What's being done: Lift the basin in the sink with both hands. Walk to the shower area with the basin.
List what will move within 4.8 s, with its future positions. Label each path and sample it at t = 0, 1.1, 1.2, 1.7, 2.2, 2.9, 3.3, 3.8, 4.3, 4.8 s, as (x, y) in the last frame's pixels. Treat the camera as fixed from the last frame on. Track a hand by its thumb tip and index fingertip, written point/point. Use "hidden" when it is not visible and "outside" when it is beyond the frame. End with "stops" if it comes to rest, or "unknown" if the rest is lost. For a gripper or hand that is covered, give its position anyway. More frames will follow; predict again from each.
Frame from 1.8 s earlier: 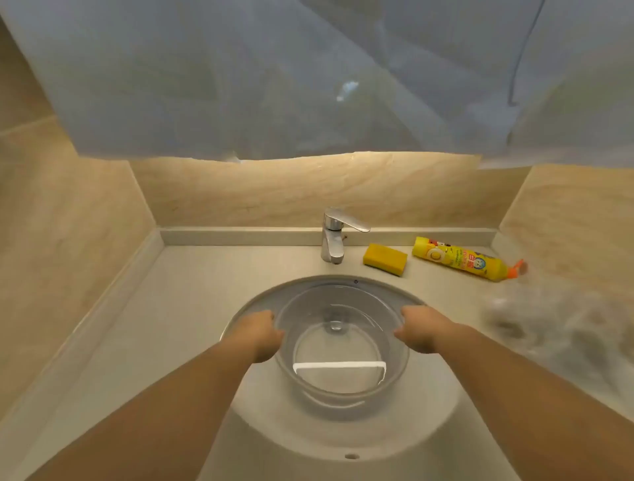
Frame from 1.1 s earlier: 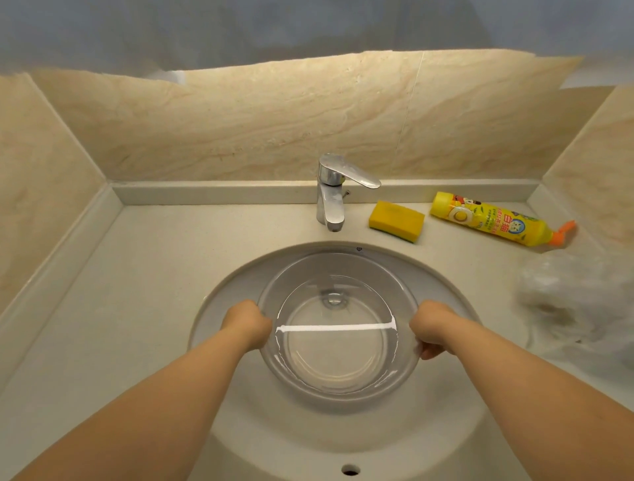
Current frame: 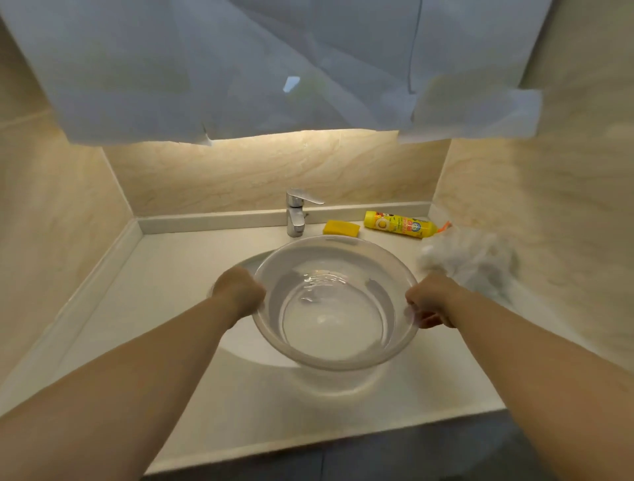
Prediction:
clear plastic basin: (336, 305) outside outside hidden outside outside outside outside outside outside
left hand: (259, 293)/(257, 295) outside outside outside outside outside outside outside outside outside

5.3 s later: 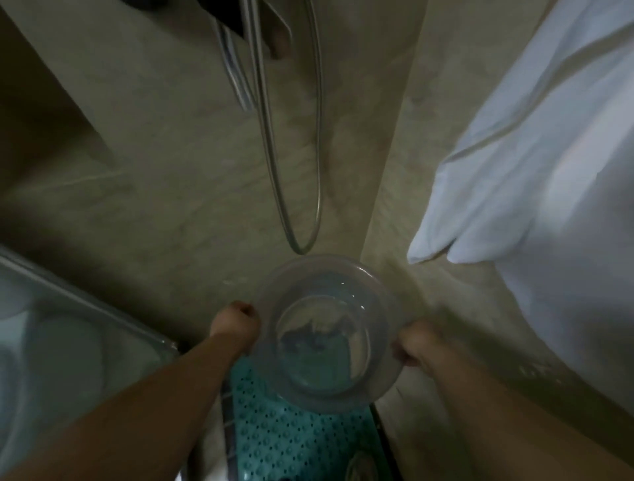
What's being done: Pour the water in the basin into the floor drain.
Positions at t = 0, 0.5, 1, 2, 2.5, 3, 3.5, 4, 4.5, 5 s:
clear plastic basin: (328, 333) (329, 324) (337, 337) (339, 339) stops
left hand: (253, 312)/(253, 317) (284, 312)/(282, 315) (304, 323)/(304, 326) (304, 321)/(301, 325) (305, 320)/(302, 325) (305, 320)/(303, 322) (305, 320)/(303, 322) (305, 323)/(305, 325) stops
right hand: (401, 339)/(394, 342) (378, 331)/(372, 334) (371, 343)/(373, 342) (372, 343)/(371, 347) (372, 341)/(373, 343) (371, 339)/(371, 341) (371, 340)/(371, 342) (371, 341)/(369, 346) stops

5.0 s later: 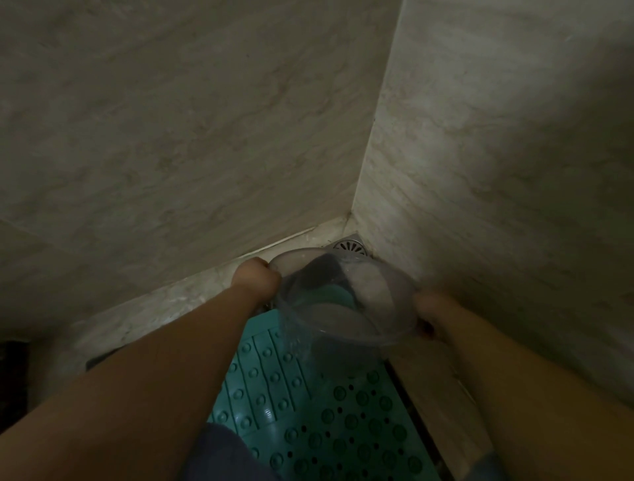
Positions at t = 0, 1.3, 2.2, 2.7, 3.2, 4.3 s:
clear plastic basin: (345, 309) (346, 306) (346, 306) (346, 304) (347, 302) (345, 294)
left hand: (270, 275)/(271, 281) (271, 272)/(272, 280) (274, 269)/(274, 280) (269, 264)/(270, 267) (269, 259)/(272, 262) (280, 238)/(273, 249)
right hand: (408, 300)/(406, 312) (420, 299)/(417, 308) (419, 295)/(417, 304) unknown

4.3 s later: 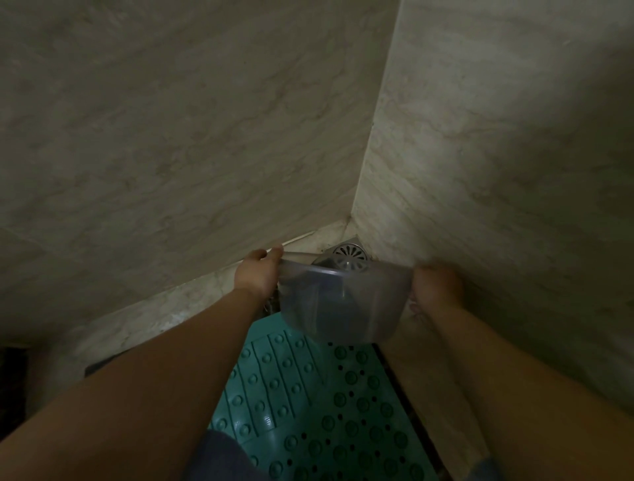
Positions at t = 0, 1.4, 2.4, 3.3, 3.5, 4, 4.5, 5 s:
clear plastic basin: (344, 300) (344, 285) (346, 261) (347, 251) stops
left hand: (278, 243)/(272, 254) (283, 235)/(265, 244) (306, 240)/(288, 236) (299, 231)/(288, 243) (299, 227)/(288, 240) (297, 224)/(288, 240) stops
right hand: (418, 272)/(409, 284) (379, 273)/(421, 250) (382, 240)/(409, 250) (390, 233)/(410, 236) (390, 230)/(411, 233) stops

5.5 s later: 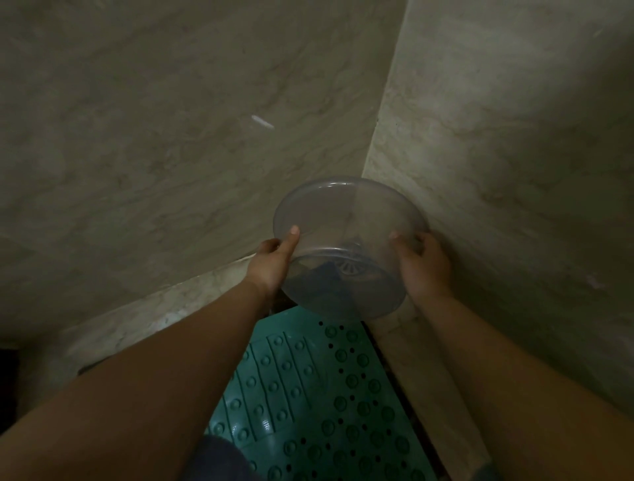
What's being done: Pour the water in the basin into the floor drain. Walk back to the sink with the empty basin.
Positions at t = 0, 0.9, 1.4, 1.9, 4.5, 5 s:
clear plastic basin: (349, 249) (336, 268) hidden hidden hidden hidden
left hand: (294, 222)/(288, 239) (241, 265)/(243, 278) unknown
right hand: (396, 228)/(413, 231) (431, 272)/(425, 276) unknown

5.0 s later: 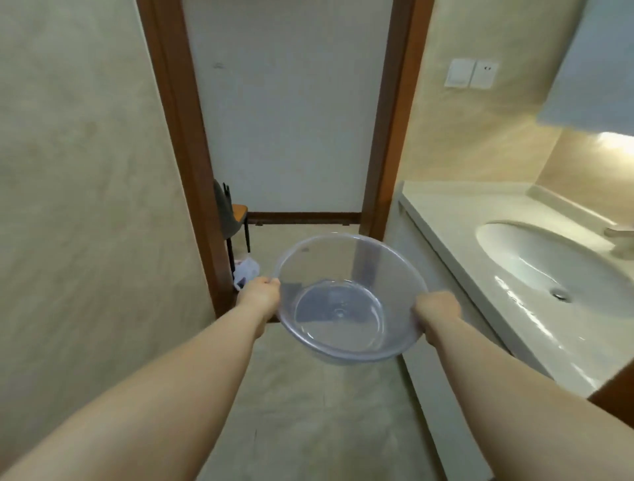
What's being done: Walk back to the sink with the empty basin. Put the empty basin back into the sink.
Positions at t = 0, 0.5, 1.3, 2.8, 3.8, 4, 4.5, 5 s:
clear plastic basin: (350, 300) (436, 229) (544, 243) (547, 268) stops
left hand: (270, 281)/(275, 288) (391, 201)/(391, 208) (507, 216)/(509, 222) (518, 237)/(513, 238) (509, 240)/(515, 246) (509, 241)/(516, 249) (520, 237)/(527, 245) (519, 238)/(527, 246)
right hand: (418, 307)/(419, 313) (495, 245)/(499, 250) (598, 268)/(600, 278) (603, 295)/(612, 311) (596, 299)/(593, 303) (594, 299)/(590, 303) stops

